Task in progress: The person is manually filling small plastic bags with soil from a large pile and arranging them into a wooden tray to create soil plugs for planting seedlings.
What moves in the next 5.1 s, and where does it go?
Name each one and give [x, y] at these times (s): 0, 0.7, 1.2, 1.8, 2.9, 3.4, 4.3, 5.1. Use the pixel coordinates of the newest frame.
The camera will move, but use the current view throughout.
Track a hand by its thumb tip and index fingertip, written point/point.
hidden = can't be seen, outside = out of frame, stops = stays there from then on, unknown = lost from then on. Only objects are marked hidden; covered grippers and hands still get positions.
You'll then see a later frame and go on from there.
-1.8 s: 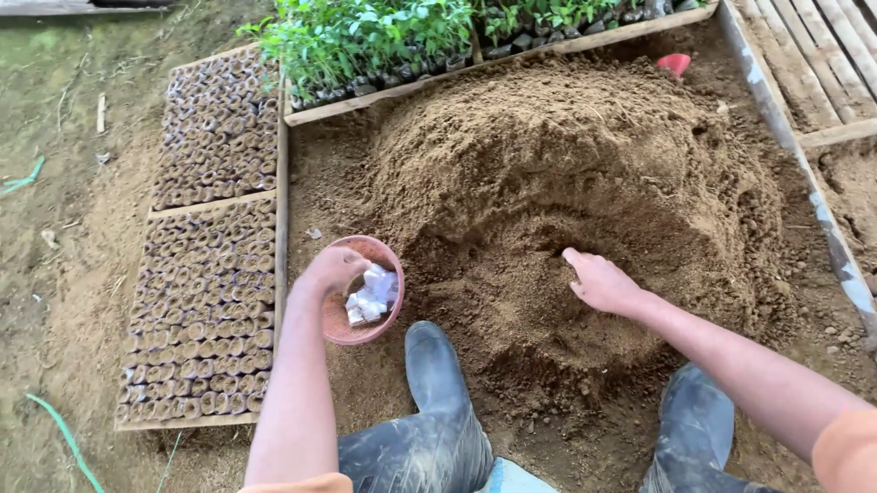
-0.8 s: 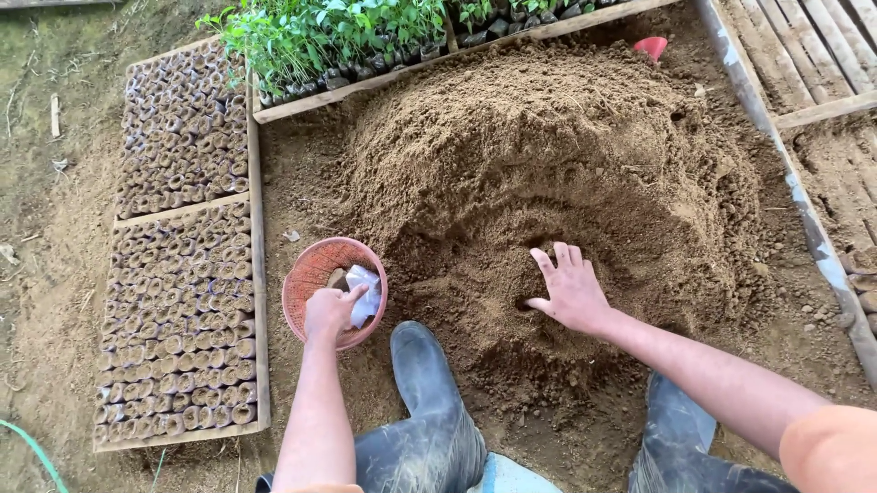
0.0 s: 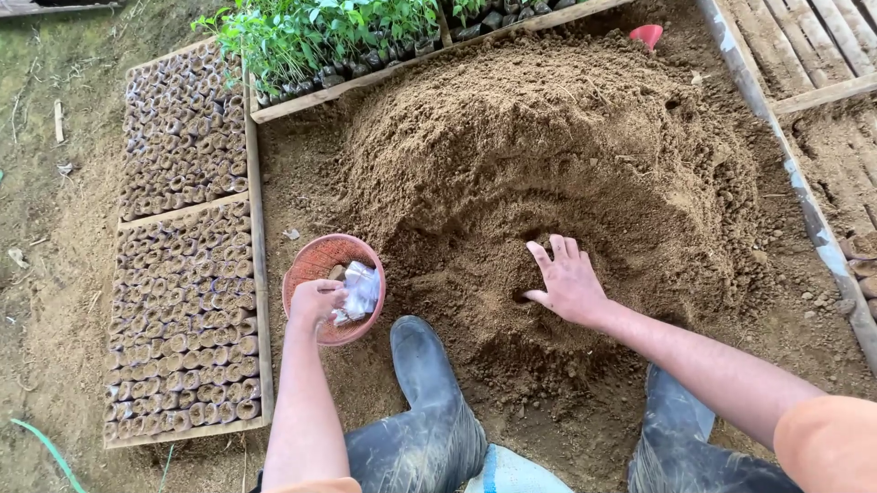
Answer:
small clear plastic bag: [337, 293] [489, 232] [537, 255] [533, 236] [524, 242] stops
left hand: [346, 295]/[339, 287] [489, 239]/[490, 216] [533, 261]/[527, 234] [490, 225]/[497, 224] [502, 235]/[492, 224] [490, 223]/[496, 217] [491, 225]/[490, 215] [528, 246]/[494, 215]
right hand: [527, 297]/[533, 247] [555, 251]/[546, 239] [546, 256]/[545, 243] [543, 233]/[540, 239] [534, 246]/[539, 249] [535, 235]/[533, 244] [537, 236]/[534, 249] [526, 241]/[524, 251]

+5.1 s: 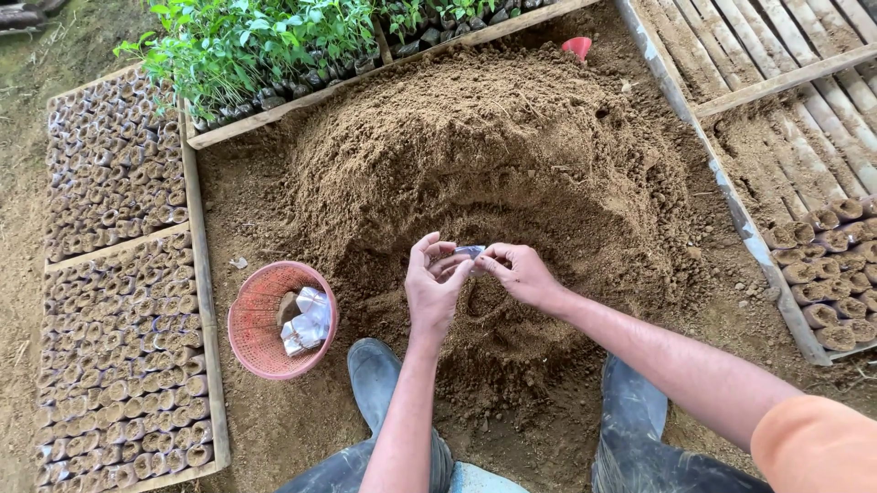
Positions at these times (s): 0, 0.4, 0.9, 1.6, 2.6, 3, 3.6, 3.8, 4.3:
small clear plastic bag: [469, 253] [467, 255] [469, 255] [471, 260] [437, 259] [443, 261] [478, 276] [493, 284] [482, 284]
left hand: [472, 263]/[437, 234] [464, 261]/[433, 243] [457, 251]/[424, 237] [473, 257]/[448, 243] [428, 251]/[389, 226] [424, 253]/[395, 226] [481, 294]/[493, 285] [500, 308]/[499, 308] [504, 311]/[504, 318]
right hand: [471, 258]/[470, 267] [477, 249]/[478, 257] [477, 249]/[480, 254] [464, 277]/[471, 255] [484, 313]/[511, 256] [483, 313]/[487, 256] [505, 273]/[500, 264] [493, 279]/[490, 258] [497, 291]/[468, 271]

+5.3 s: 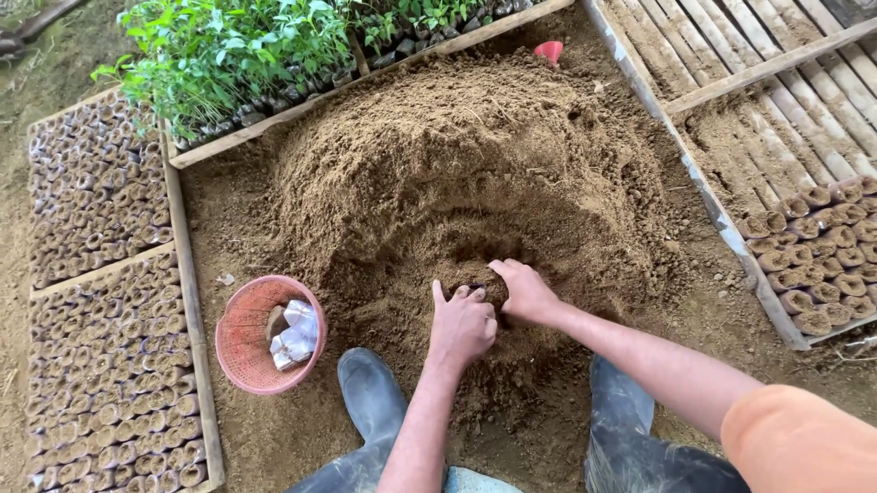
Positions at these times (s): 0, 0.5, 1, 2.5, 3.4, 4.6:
left hand: [486, 321]/[487, 322] [487, 317]/[483, 321] [483, 319]/[485, 319] [485, 314]/[489, 315] [485, 309]/[490, 303] [478, 304]/[484, 305]
right hand: [510, 302]/[488, 273] [491, 307]/[453, 281] [512, 297]/[470, 259] [510, 318]/[497, 271] [495, 295]/[467, 263] [495, 280]/[470, 259]

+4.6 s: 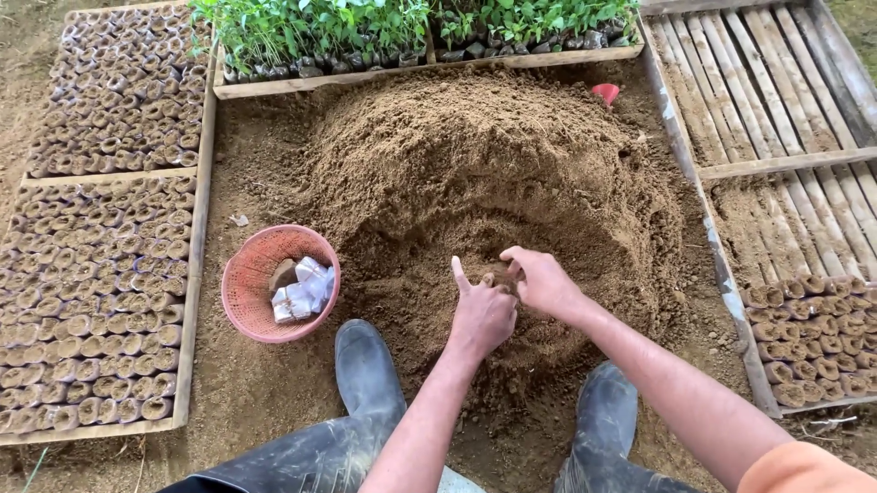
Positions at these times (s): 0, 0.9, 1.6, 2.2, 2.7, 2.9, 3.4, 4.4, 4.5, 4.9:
small clear plastic bag: [497, 285] [494, 284] [503, 276] [508, 274] [505, 276] [503, 271] [500, 266] stops
left hand: [501, 305]/[505, 308] [504, 304]/[509, 294] [508, 303]/[508, 305] [513, 298]/[514, 292] [511, 310]/[508, 302] [510, 298]/[512, 281] [508, 295]/[503, 287] [500, 308]/[498, 305] [501, 307]/[499, 301] [495, 296]/[496, 295]
right hand: [523, 286]/[503, 260] [524, 303]/[488, 278] [530, 295]/[524, 277] [532, 285]/[515, 252] [525, 286]/[520, 264] [526, 288]/[496, 261] [529, 278]/[504, 269] [513, 288]/[506, 263] [515, 284]/[499, 253] [515, 280]/[492, 246]

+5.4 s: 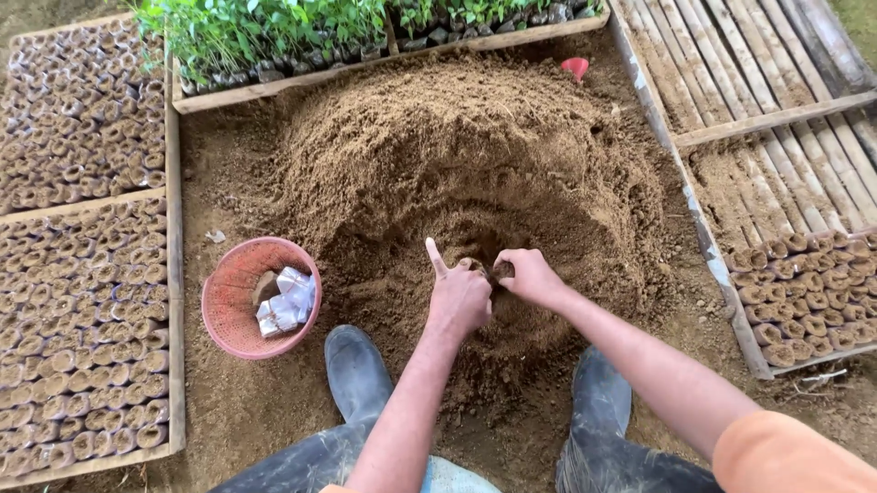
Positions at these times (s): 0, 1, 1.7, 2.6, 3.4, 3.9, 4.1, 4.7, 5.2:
left hand: [478, 300]/[479, 296] [481, 294]/[478, 288] [477, 296]/[481, 281] [480, 291]/[486, 277] [479, 300]/[481, 292] stops
right hand: [500, 282]/[495, 267] [502, 299]/[484, 283] [495, 276]/[470, 247] [497, 292]/[457, 259] [496, 273]/[484, 251] [497, 271]/[479, 243] [485, 318]/[484, 267] [496, 278]/[468, 254] [488, 319]/[494, 256]

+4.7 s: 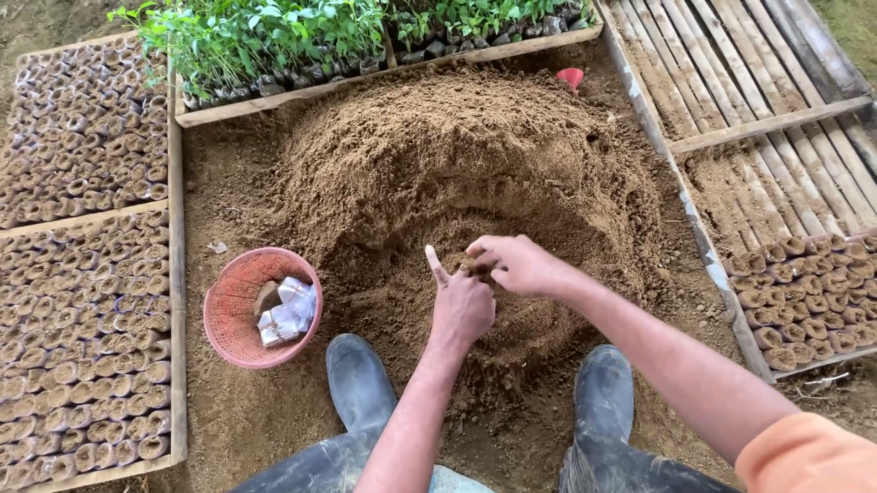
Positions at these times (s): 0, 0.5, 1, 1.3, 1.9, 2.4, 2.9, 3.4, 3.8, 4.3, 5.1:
small clear plastic bag: [474, 273] [473, 266] [470, 268] [471, 274] [490, 251] [492, 267] [446, 264] [456, 264] [471, 278] [456, 270] [422, 268]
left hand: [478, 296]/[483, 292] [472, 290]/[481, 291] [465, 295]/[476, 294] [470, 293]/[477, 288] [456, 239]/[486, 256] [472, 238]/[500, 245] [434, 242]/[451, 249] [450, 242]/[463, 254] [469, 243]/[477, 271] [449, 244]/[464, 263] [415, 248]/[428, 258]
right hand: [496, 283]/[467, 259] [488, 324]/[493, 262] [489, 281]/[478, 254] [495, 283]/[463, 262] [503, 258]/[493, 232] [520, 259]/[493, 245] [501, 258]/[485, 233] [472, 244]/[469, 239] [468, 268]/[469, 259] [487, 232]/[490, 243] [502, 272]/[503, 268]

